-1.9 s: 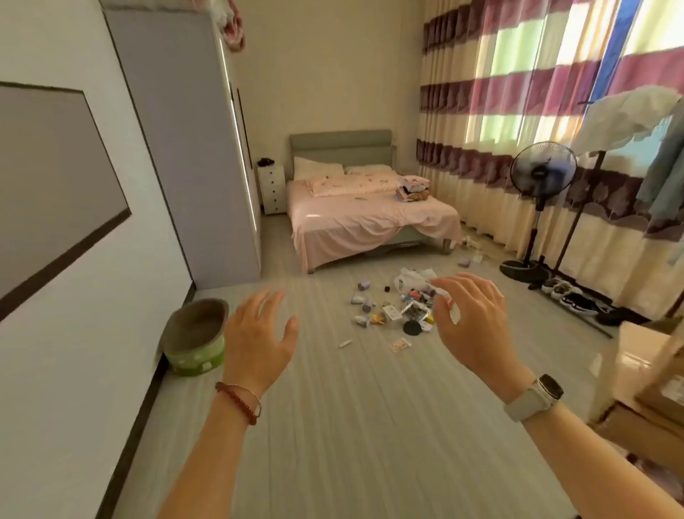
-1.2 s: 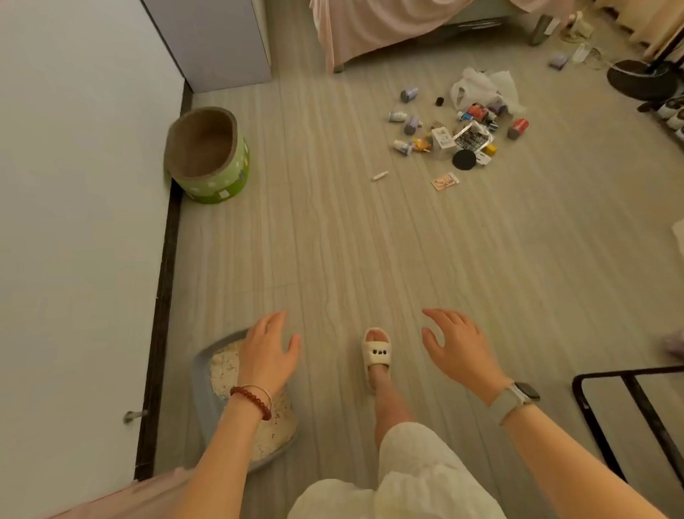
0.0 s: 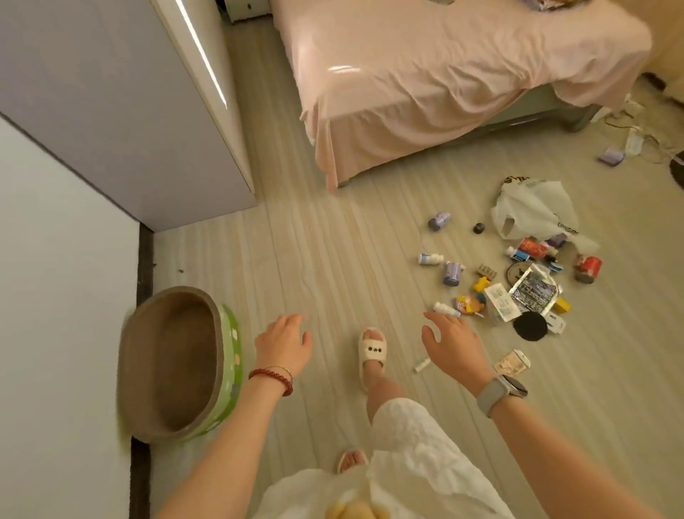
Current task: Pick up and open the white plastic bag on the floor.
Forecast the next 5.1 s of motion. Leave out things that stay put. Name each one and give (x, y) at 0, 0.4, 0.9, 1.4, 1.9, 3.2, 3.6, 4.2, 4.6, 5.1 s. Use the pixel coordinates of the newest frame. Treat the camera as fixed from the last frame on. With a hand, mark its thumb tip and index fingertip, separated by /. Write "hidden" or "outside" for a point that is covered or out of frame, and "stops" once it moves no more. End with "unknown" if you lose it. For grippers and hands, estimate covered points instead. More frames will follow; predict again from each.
white printed plastic bag: (535, 211) (535, 211) (535, 211) (535, 211) (535, 211) (535, 211) (549, 216) (603, 242) (590, 241) (622, 248)
left hand: (305, 328)/(301, 311) (330, 150)/(329, 150) (364, 66)/(365, 69) (488, 51)/(491, 56) (629, 29)/(630, 37) (641, 231)/(635, 242) (589, 232)/(580, 242) (666, 260)/(669, 265) (636, 255)/(637, 267) (670, 278)/(669, 299)
right hand: (424, 326)/(423, 311) (404, 161)/(403, 163) (419, 85)/(421, 91) (504, 82)/(508, 93) (634, 63)/(634, 77) (595, 219)/(584, 230) (582, 226)/(576, 231) (625, 244)/(623, 250) (601, 245)/(585, 253) (666, 248)/(668, 255)

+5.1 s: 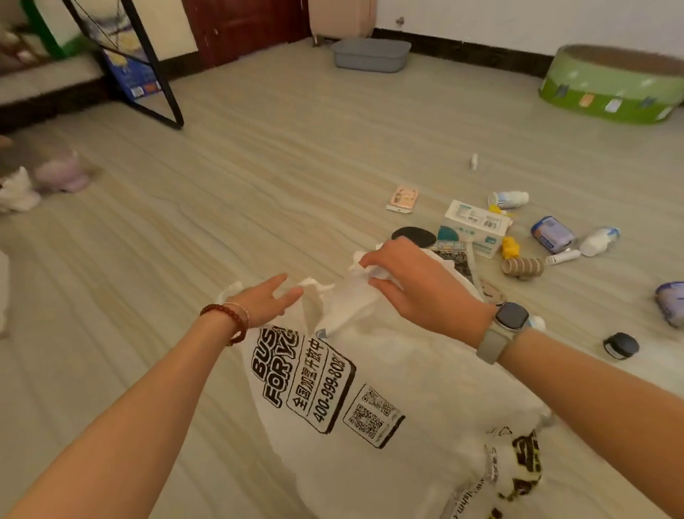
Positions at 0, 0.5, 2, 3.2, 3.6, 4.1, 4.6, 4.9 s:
white printed plastic bag: (390, 396) (266, 224) (285, 379) (310, 441) (329, 459) (313, 440) (298, 431) (302, 449)
left hand: (306, 286)/(289, 273) (153, 130)/(171, 128) (338, 379)/(301, 331) (257, 399)/(252, 429) (243, 380)/(249, 399) (274, 450)/(257, 404) (262, 415)/(255, 415) (217, 398)/(224, 406)
right hand: (371, 279)/(361, 264) (261, 67)/(266, 44) (349, 328)/(354, 287) (373, 343)/(375, 349) (333, 403)/(338, 355) (368, 341)/(365, 334) (360, 356)/(348, 355) (358, 355)/(359, 357)

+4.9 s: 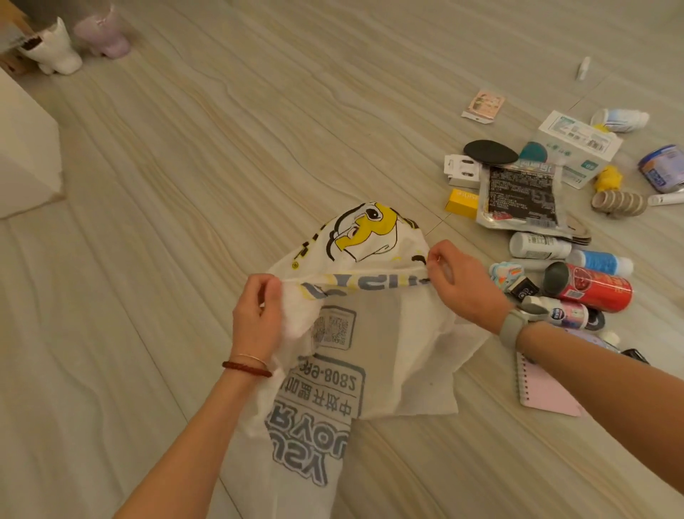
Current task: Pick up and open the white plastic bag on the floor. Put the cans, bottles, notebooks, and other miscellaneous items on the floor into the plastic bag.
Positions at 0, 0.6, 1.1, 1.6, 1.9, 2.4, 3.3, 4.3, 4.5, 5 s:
white printed plastic bag: (347, 342) (351, 351) (335, 367) (340, 374) (328, 372) (334, 380) (376, 359) (382, 331) stops
red can: (427, 266) (427, 266) (427, 266) (427, 266) (427, 266) (426, 277) (366, 300) (370, 291) stops
lavender can with blue rim: (590, 340) (590, 340) (590, 340) (590, 340) (590, 340) (590, 340) (590, 340) (562, 341) (569, 325) (403, 337)
pink leopard-print tube: (464, 332) (464, 332) (464, 332) (464, 332) (464, 332) (464, 332) hidden hidden (519, 319) (343, 325)
left hand: (275, 277)/(283, 286) (249, 275)/(270, 293) (287, 307)/(272, 276) (291, 285)/(287, 298) (262, 285)/(256, 280) (308, 309)/(305, 317) (316, 285)/(318, 282) (446, 341)/(453, 343) (520, 328)/(521, 315) (361, 328)/(355, 301)
right hand: (427, 260)/(427, 262) (410, 292)/(384, 245) (422, 313)/(403, 273) (414, 325)/(383, 281) (386, 304)/(362, 288) (408, 268)/(434, 259) (360, 284)/(374, 285) (549, 355)/(547, 308) (549, 335)/(562, 297) (392, 317)/(418, 313)

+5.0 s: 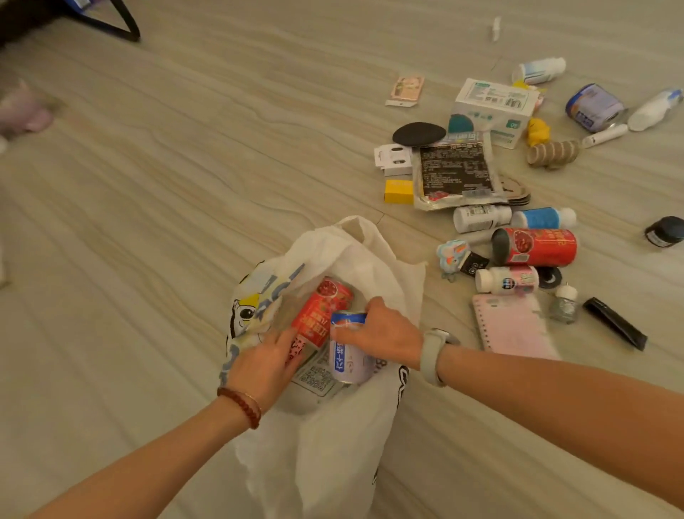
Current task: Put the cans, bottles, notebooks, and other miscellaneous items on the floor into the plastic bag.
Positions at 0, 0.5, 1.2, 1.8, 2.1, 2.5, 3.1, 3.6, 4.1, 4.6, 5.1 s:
lavender can with blue rim: (349, 347) (344, 322) stops
pink leopard-print tube: (295, 348) (292, 361) (289, 379) stops
pink spiral notebook: (514, 327) (514, 327) (523, 352) (500, 328) (376, 272) (324, 366) (335, 364) stops
white bottle with pink label: (507, 280) (507, 280) (516, 286) (426, 276) (303, 332) (271, 357) (274, 350) stops
red can: (534, 246) (534, 246) (534, 246) (534, 246) (534, 246) (534, 246) (534, 246) (515, 266) (499, 232) (363, 293) (326, 393)
keys with black tag: (474, 264) (474, 264) (474, 264) (474, 264) (474, 264) (474, 264) (474, 264) (480, 286) (443, 257) (277, 298) (278, 395)
left hand: (307, 348)/(299, 321) (317, 322)/(318, 314) (517, 296)/(514, 263) (428, 292)/(420, 258) (310, 343)/(291, 318) (267, 360)/(248, 357) (412, 266)/(406, 245) (458, 306)/(468, 288) (461, 268)/(460, 243) (296, 301)/(284, 282) (282, 395)/(284, 378)
right hand: (331, 331)/(361, 318) (383, 314)/(380, 303) (512, 350)/(555, 342) (514, 309)/(511, 292) (399, 269)/(404, 249) (337, 360)/(331, 347) (499, 278)/(488, 249) (533, 288)/(534, 247) (489, 252)/(511, 216) (343, 292)/(363, 278) (316, 420)/(331, 367)

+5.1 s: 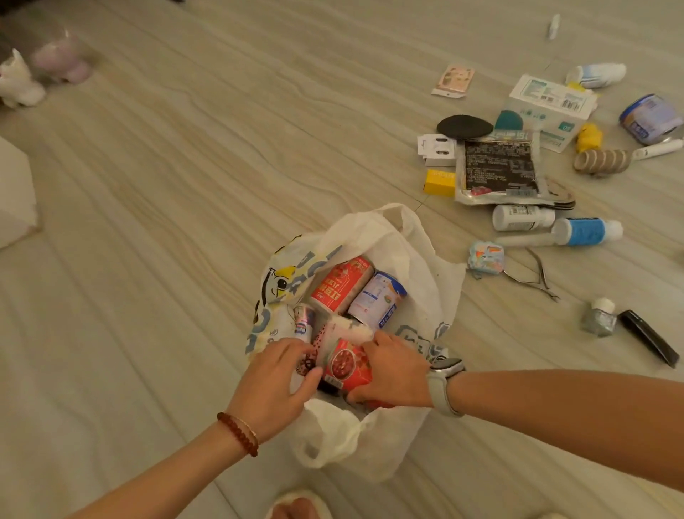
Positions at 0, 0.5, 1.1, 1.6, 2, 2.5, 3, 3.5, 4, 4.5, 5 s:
red can: (354, 370) (360, 408) stops
keys with black tag: (309, 366) (312, 395) stops
small light-blue cartoon case: (486, 257) (486, 257) (486, 257) (491, 266) (415, 304) hidden hidden hidden (313, 377) stops
small glass bottle with white cap: (600, 317) (600, 317) (600, 317) (574, 312) (469, 324) (406, 331) hidden hidden hidden hidden (415, 337)
metal cuticle nippers: (534, 277) (534, 277) (534, 277) (534, 277) (534, 277) (534, 277) (534, 277) (541, 276) (520, 311) hidden hidden
black squeeze tube: (649, 337) (649, 337) (649, 337) (649, 337) (649, 337) (649, 337) (649, 337) (620, 318) (569, 292) (355, 312) (344, 359)
left hand: (322, 365)/(320, 350) (396, 496)/(416, 451) (461, 336)/(471, 311) (495, 272)/(498, 251) (426, 315)/(435, 282) (346, 352)/(349, 320) (488, 314)/(511, 284) (528, 290)/(552, 285) (518, 317)/(521, 305) (327, 336)/(320, 325) (419, 266)/(423, 255)
right hand: (345, 394)/(360, 346) (429, 345)/(415, 303) (548, 302)/(547, 278) (570, 315)/(580, 279) (472, 337)/(466, 289) (425, 362)/(404, 315) (585, 313)/(592, 280) (634, 334)/(634, 321) (564, 297)/(567, 272) (358, 319)/(362, 297) (503, 261)/(497, 240)

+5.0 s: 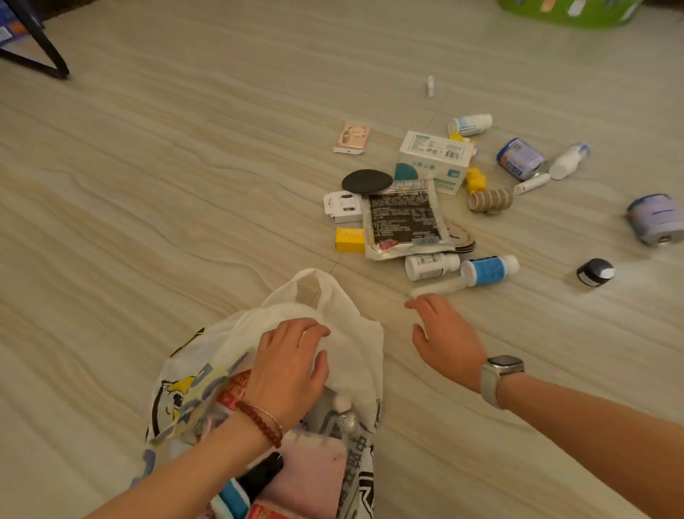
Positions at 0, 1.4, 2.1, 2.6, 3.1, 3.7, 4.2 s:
white printed plastic bag: (273, 396) (273, 396) (283, 447) (277, 422) (277, 367) stops
white bottle with blue label: (488, 270) (367, 378) (253, 442) (244, 440) stops
white pill bottle with black text: (432, 264) (432, 264) (432, 264) (432, 264) (432, 264) (436, 275) (400, 267)
black and silver foil packet: (404, 218) (404, 218) (404, 218) (404, 218) (404, 218) (406, 217) (325, 180)
left hand: (323, 353)/(328, 336) (278, 402)/(283, 375) outside (218, 403)/(218, 389) (364, 282)/(367, 258) (387, 238)/(388, 243) (257, 181)/(266, 187)
right hand: (415, 322)/(405, 299) (350, 380)/(356, 346) (286, 490)/(280, 433) (276, 392)/(266, 374) (437, 273)/(446, 235) (436, 291)/(445, 252) (396, 278)/(402, 253)

